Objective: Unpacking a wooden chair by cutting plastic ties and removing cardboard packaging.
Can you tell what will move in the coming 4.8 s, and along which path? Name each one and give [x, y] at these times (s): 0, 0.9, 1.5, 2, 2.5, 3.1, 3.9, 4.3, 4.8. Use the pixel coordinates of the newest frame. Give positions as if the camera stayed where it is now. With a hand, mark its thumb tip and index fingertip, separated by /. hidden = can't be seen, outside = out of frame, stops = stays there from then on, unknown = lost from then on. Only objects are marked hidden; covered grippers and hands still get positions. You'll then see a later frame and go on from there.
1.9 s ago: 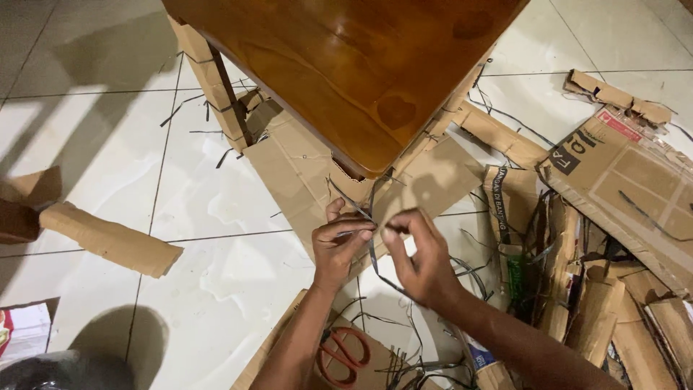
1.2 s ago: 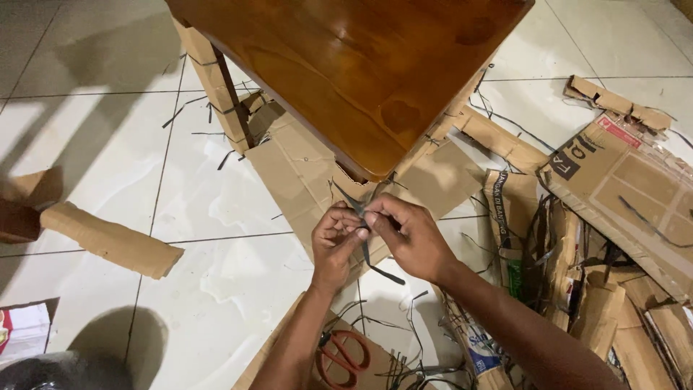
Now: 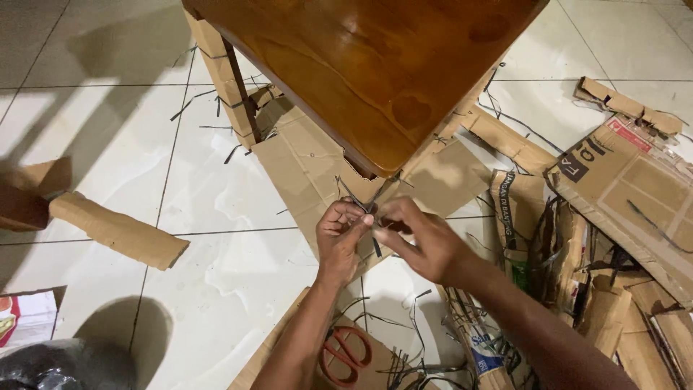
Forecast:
black plastic tie: [370, 216] [354, 206] [362, 199] [355, 202] [358, 202] [355, 211] [358, 198] [369, 193] [372, 200]
left hand: [372, 217]/[360, 215] [344, 206]/[347, 211] [352, 202]/[350, 200] [353, 193]/[349, 201] [347, 195]/[352, 210] [342, 208]/[351, 208] [311, 200]/[319, 206] [333, 198]/[346, 214] [343, 188]/[349, 206]
right hand: [384, 239]/[383, 219] [371, 210]/[366, 208] [373, 212]/[372, 213] [370, 215]/[371, 222] [367, 211]/[366, 211] [368, 221]/[361, 218] [386, 193]/[381, 191] [391, 192]/[382, 191] [394, 199]/[385, 201]

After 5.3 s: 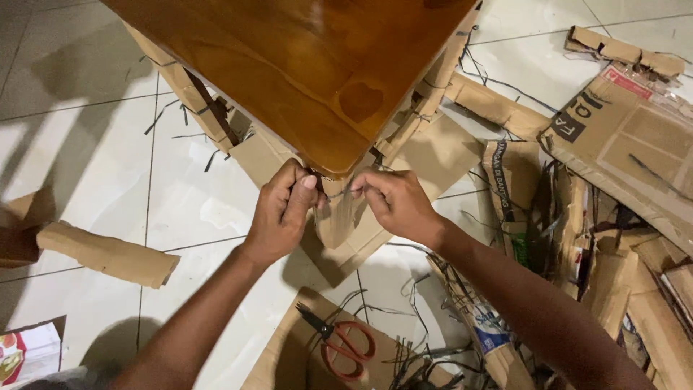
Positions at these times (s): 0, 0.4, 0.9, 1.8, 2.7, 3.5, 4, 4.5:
left hand: [309, 176]/[312, 197] [313, 178]/[315, 198] [311, 182]/[309, 196] [297, 176]/[305, 196] [305, 212]/[320, 203] [317, 203]/[318, 201] [320, 199]/[317, 196] [314, 197]/[319, 195]
right hand: [368, 186]/[357, 193] [368, 194]/[350, 199] [364, 207]/[345, 213] [341, 201]/[337, 195] [328, 203]/[325, 206] [340, 199]/[346, 199] [326, 210]/[328, 197] [328, 208]/[325, 200]

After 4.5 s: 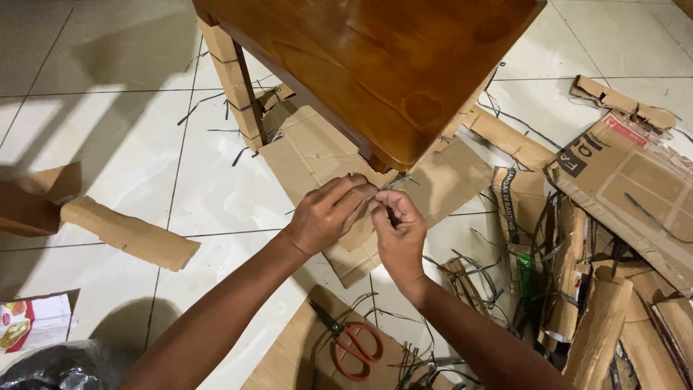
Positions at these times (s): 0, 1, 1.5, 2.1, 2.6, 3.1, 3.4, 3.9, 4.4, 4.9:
black plastic tie: [380, 190] [373, 199] [376, 197] [374, 203] [372, 196] [361, 193] [361, 193] [361, 193] [361, 193] [373, 194]
left hand: [369, 192]/[373, 191] [363, 194]/[364, 195] [366, 192]/[367, 192] [369, 192]/[369, 194] [369, 211]/[344, 176] [372, 221]/[357, 188] [372, 216]/[356, 185] [375, 207]/[354, 181] [381, 211]/[351, 181] [390, 221]/[360, 187]
right hand: [373, 206]/[372, 198] [380, 212]/[380, 209] [389, 222]/[379, 217] [380, 243]/[370, 239] [368, 244]/[364, 240] [374, 239]/[371, 241] [401, 245]/[399, 251] [429, 242]/[424, 245] [412, 225]/[410, 221] [369, 205]/[379, 195]

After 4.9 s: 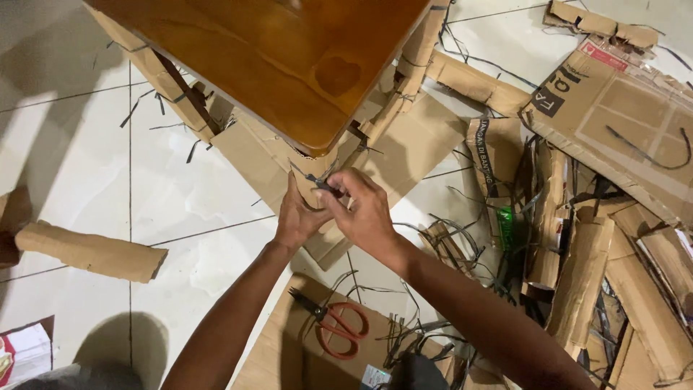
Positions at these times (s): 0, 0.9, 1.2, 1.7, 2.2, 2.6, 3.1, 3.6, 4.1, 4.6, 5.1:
black plastic tie: [409, 226] [405, 226] [405, 218] [344, 255] [349, 226] [419, 180] [361, 200] [373, 224] [362, 240] [287, 206] [298, 224]
left hand: [349, 206]/[315, 173] [332, 200]/[305, 176] [315, 219]/[287, 195] [327, 256]/[336, 240] [298, 229]/[292, 226] [337, 210]/[305, 171] [340, 207]/[322, 178] [346, 209]/[318, 171] [325, 225]/[311, 174] [289, 200]/[295, 204] [306, 226]/[312, 233]
right hand: [317, 195]/[328, 183] [405, 234]/[412, 228] [405, 222]/[406, 221] [333, 256]/[332, 257] [376, 228]/[375, 230] [424, 186]/[419, 185] [345, 185]/[336, 177] [324, 221]/[320, 186] [323, 217]/[322, 195] [321, 215]/[324, 195] [315, 218]/[337, 191]

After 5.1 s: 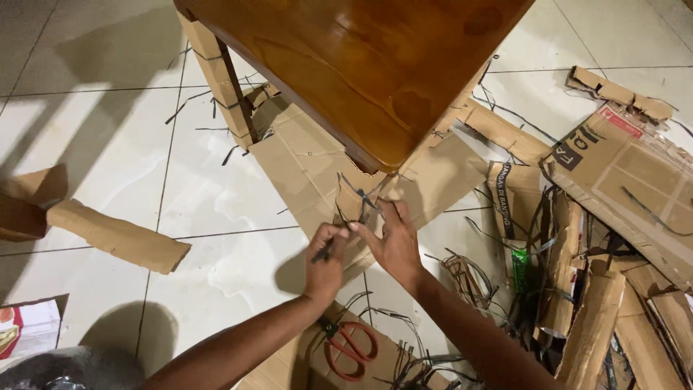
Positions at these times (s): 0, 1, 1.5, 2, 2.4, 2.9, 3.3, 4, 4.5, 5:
black plastic tie: [341, 224] [353, 236] [355, 236] [359, 235] [348, 229] [354, 221] [350, 222] [354, 216] [358, 215] [367, 210]
left hand: [343, 228]/[348, 235] [354, 237]/[355, 244] [355, 241]/[354, 243] [353, 256]/[354, 252] [343, 232]/[346, 236] [350, 224]/[351, 225] [348, 235]/[354, 227] [329, 216]/[327, 223] [351, 221]/[359, 233] [367, 233]/[360, 240]
right hand: [354, 221]/[376, 200] [358, 259]/[352, 261] [365, 234]/[364, 237] [358, 228]/[351, 227] [357, 236]/[351, 237] [364, 229]/[360, 235] [361, 233]/[354, 232] [377, 213]/[374, 207] [386, 228]/[381, 234] [392, 191]/[392, 210]

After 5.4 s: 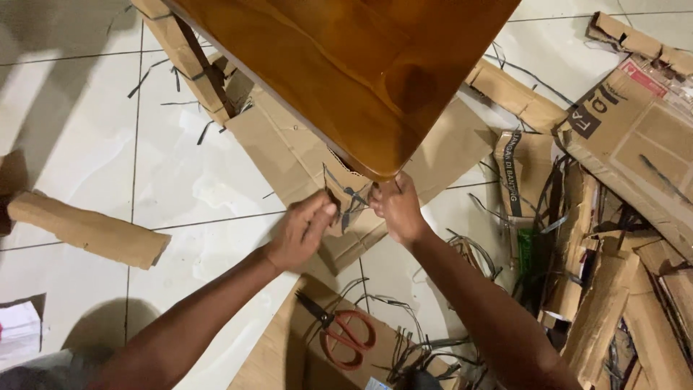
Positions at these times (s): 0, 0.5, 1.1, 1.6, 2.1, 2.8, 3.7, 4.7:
black plastic tie: [348, 213] [339, 218] [332, 229] [342, 228] stops
left hand: [330, 208]/[328, 226] [318, 201]/[321, 223] [314, 222]/[315, 236] [331, 240]/[343, 232] [334, 228]/[327, 233] [335, 227]/[334, 231] [331, 226]/[335, 225] [331, 226]/[320, 228]
right hand: [383, 173]/[380, 185] [366, 217]/[364, 214] [341, 238]/[333, 231] [347, 236]/[343, 235] [353, 238]/[345, 235] [354, 237]/[352, 235] [344, 238]/[339, 230] [349, 241]/[347, 236]

